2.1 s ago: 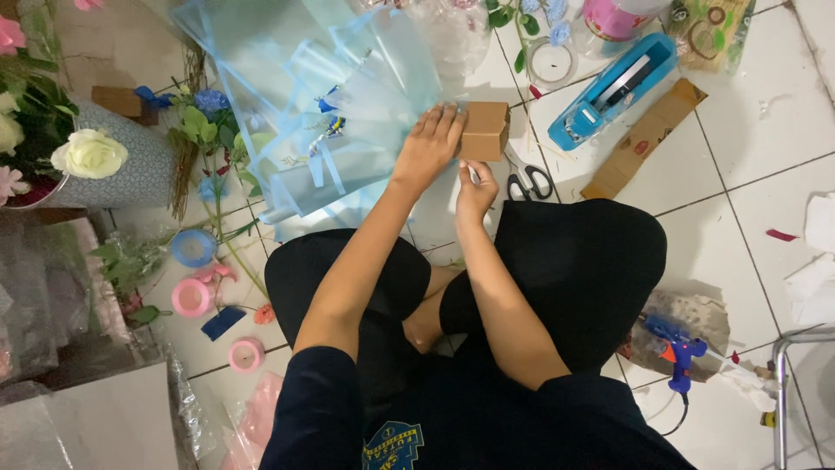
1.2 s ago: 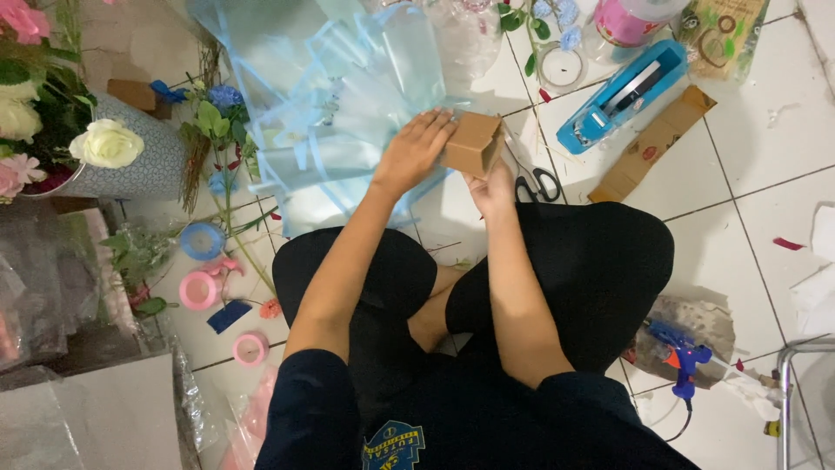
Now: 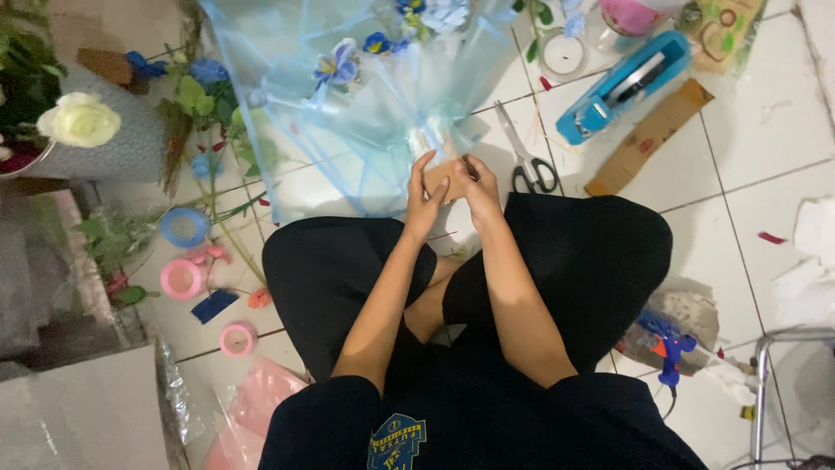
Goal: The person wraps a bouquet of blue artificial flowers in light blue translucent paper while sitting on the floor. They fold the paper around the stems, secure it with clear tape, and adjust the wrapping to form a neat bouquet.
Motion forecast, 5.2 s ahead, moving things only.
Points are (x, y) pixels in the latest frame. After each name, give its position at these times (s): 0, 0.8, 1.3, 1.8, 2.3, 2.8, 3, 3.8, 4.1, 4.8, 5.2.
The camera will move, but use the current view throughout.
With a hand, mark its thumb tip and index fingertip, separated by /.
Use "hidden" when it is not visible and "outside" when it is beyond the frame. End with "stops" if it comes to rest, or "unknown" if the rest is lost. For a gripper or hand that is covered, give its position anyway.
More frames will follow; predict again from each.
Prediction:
blue flower bouquet in light blue wrap: (385, 72) (419, 61) (438, 59) (430, 53) (421, 54) (425, 57) (415, 55) (377, 65) stops
left hand: (450, 173)/(436, 147) (506, 182)/(496, 145) (512, 183)/(512, 145) (510, 184)/(505, 149) (483, 174)/(497, 143) (510, 162)/(505, 129) (490, 159)/(489, 127) (459, 184)/(459, 154) (452, 175)/(470, 146) (456, 177)/(456, 148) (463, 187)/(463, 154)
right hand: (452, 159)/(461, 155) (518, 164)/(523, 161) (514, 160)/(514, 165) (529, 156)/(541, 170) (483, 164)/(512, 148) (492, 175)/(516, 151) (494, 174)/(503, 145) (461, 162)/(473, 149) (459, 178)/(495, 147) (506, 160)/(518, 150) (476, 163)/(478, 164)

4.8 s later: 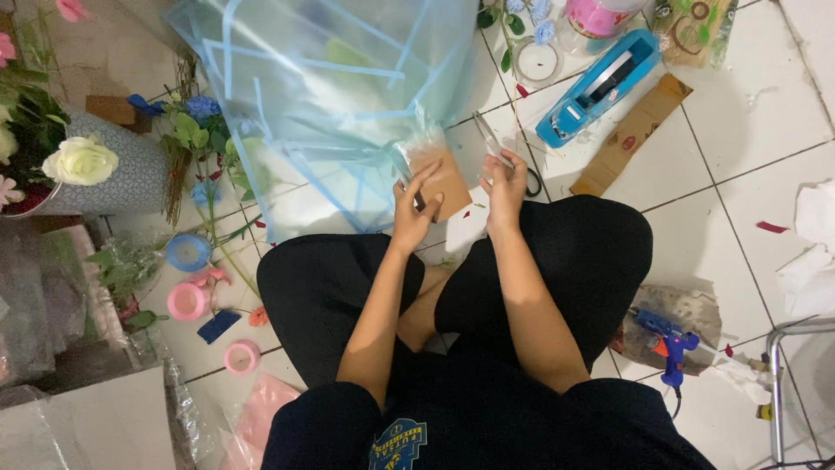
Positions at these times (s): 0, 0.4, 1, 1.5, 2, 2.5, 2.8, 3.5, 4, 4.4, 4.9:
blue flower bouquet in light blue wrap: (359, 81) (362, 82) (358, 83) (372, 76) (389, 73) (407, 77) (401, 76) (384, 73) (381, 80) (390, 75) (397, 72)
left hand: (440, 183)/(437, 155) (447, 193)/(444, 161) (443, 189)/(435, 158) (437, 186)/(431, 156) (459, 156)/(426, 158) (461, 164)/(425, 161) (434, 159)/(408, 155) (446, 159)/(410, 159) (451, 169)/(419, 163) (448, 170)/(436, 165) (448, 173)/(438, 162)
right hand: (492, 164)/(504, 153) (462, 169)/(466, 170) (465, 161)/(470, 158) (437, 179)/(466, 154) (448, 190)/(482, 158) (480, 161)/(487, 157) (457, 167)/(463, 158) (450, 186)/(485, 151) (466, 163)/(484, 159) (557, 105)/(580, 99) (564, 106)/(563, 114)

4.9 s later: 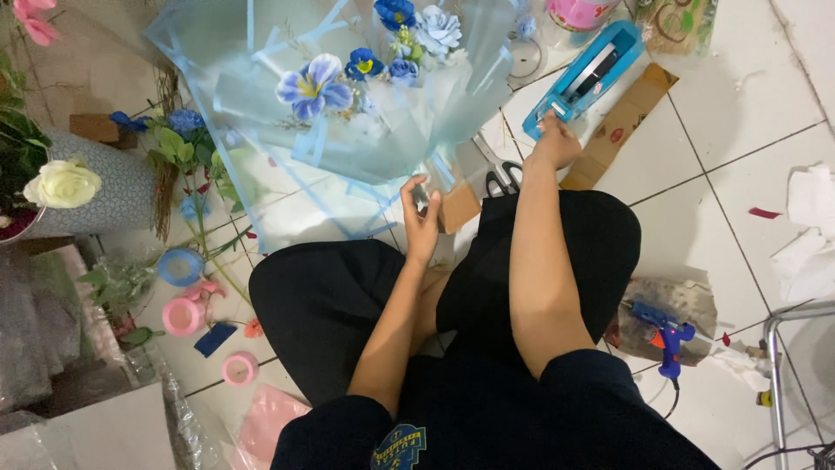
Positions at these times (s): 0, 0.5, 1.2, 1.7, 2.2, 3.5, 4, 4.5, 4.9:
blue flower bouquet in light blue wrap: (376, 91) (335, 104) (314, 111) (307, 110) (305, 110) (303, 112) (306, 104) (307, 106) (301, 104)
left hand: (433, 189)/(424, 178) (408, 190)/(403, 181) (372, 194)/(376, 189) (365, 195)/(370, 193) (364, 199)/(367, 196) (401, 184)/(372, 198) (396, 190)/(396, 179) (408, 194)/(385, 174) (394, 198)/(390, 179)
right hand: (548, 112)/(548, 120) (535, 108)/(550, 99) (451, 147)/(504, 109) (435, 151)/(450, 129) (421, 152)/(438, 116) (424, 174)/(437, 152) (410, 176)/(426, 157) (409, 187)/(407, 169) (398, 196)/(388, 168)

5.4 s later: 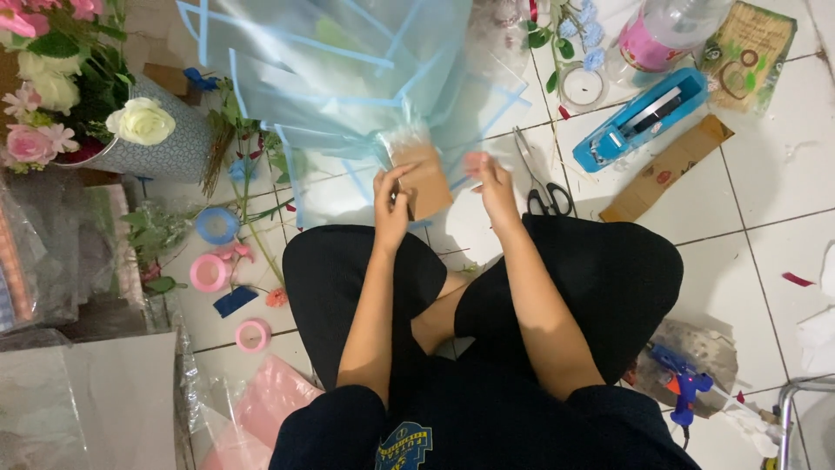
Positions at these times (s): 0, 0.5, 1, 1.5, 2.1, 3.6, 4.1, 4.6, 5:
blue flower bouquet in light blue wrap: (365, 76) (387, 79) (397, 85) (410, 82) (440, 82) (451, 85) (451, 79) (451, 81) (435, 85)
left hand: (407, 189)/(412, 166) (414, 198)/(416, 175) (403, 207)/(408, 181) (417, 205)/(419, 175) (464, 169)/(430, 168) (453, 180)/(428, 178) (454, 182)/(428, 175) (444, 183)/(428, 181) (442, 175)/(419, 181)
right hand: (485, 153)/(468, 156) (462, 160)/(458, 160) (446, 176)/(445, 169) (455, 169)/(459, 171) (465, 174)/(465, 166) (597, 149)/(599, 163) (451, 173)/(449, 172) (437, 182)/(456, 179) (449, 171)/(456, 171)

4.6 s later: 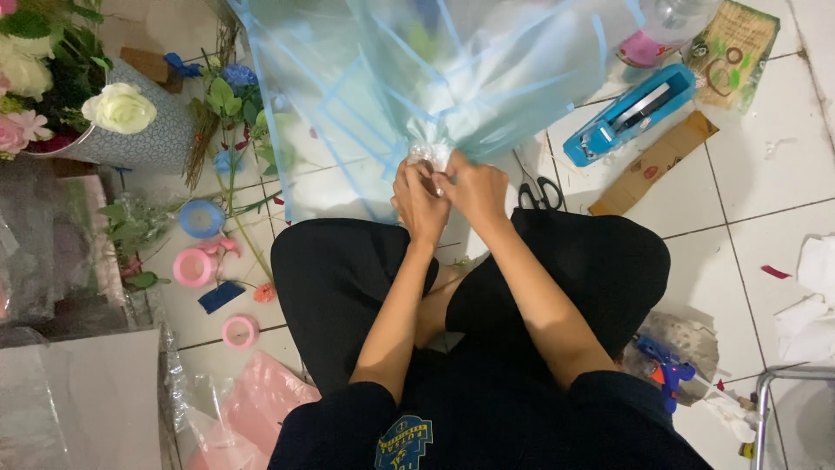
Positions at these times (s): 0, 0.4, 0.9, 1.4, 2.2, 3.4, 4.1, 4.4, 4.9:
blue flower bouquet in light blue wrap: (450, 76) (434, 79) (440, 78) (426, 78) (397, 75) (413, 77) (430, 100) stops
left hand: (442, 180)/(426, 178) (440, 172)/(416, 178) (448, 184)/(422, 172) (442, 165)/(406, 167) (428, 169)/(398, 165) (412, 184)/(403, 166) (441, 212)/(429, 183) (363, 111)/(361, 113) (358, 106)/(355, 111)
right hand: (436, 179)/(455, 176) (447, 168)/(454, 168) (453, 166)/(459, 165) (447, 168)/(471, 160) (443, 165)/(456, 159) (424, 184)/(441, 165) (420, 193)/(443, 171) stops

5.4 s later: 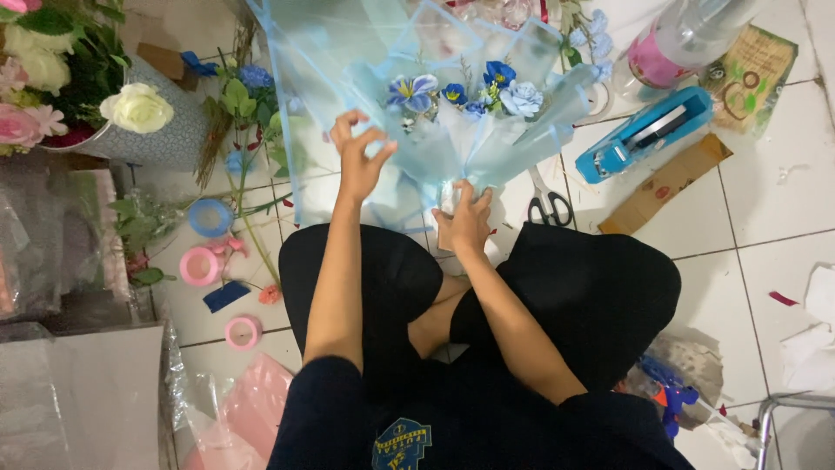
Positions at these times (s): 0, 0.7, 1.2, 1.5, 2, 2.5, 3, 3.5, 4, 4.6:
blue flower bouquet in light blue wrap: (459, 111) (458, 110) (458, 108) (460, 108) (461, 102) (425, 91) (436, 93) (437, 89) (426, 94) (424, 92)
left hand: (399, 142)/(386, 143) (386, 163)/(377, 165) (381, 162)/(378, 154) (371, 146)/(370, 139) (385, 173)/(380, 169) (430, 196)/(439, 182) (431, 202)/(441, 178) (431, 202)/(440, 177) (429, 183)/(436, 167) (432, 180)/(429, 155)
right hand: (435, 211)/(458, 188) (434, 210)/(456, 187) (435, 207)/(457, 184) (434, 206)/(457, 184) (435, 202)/(464, 178) (434, 197)/(447, 180) (438, 200)/(445, 181) (435, 204)/(444, 181) (436, 189)/(450, 165) (437, 185)/(456, 154)

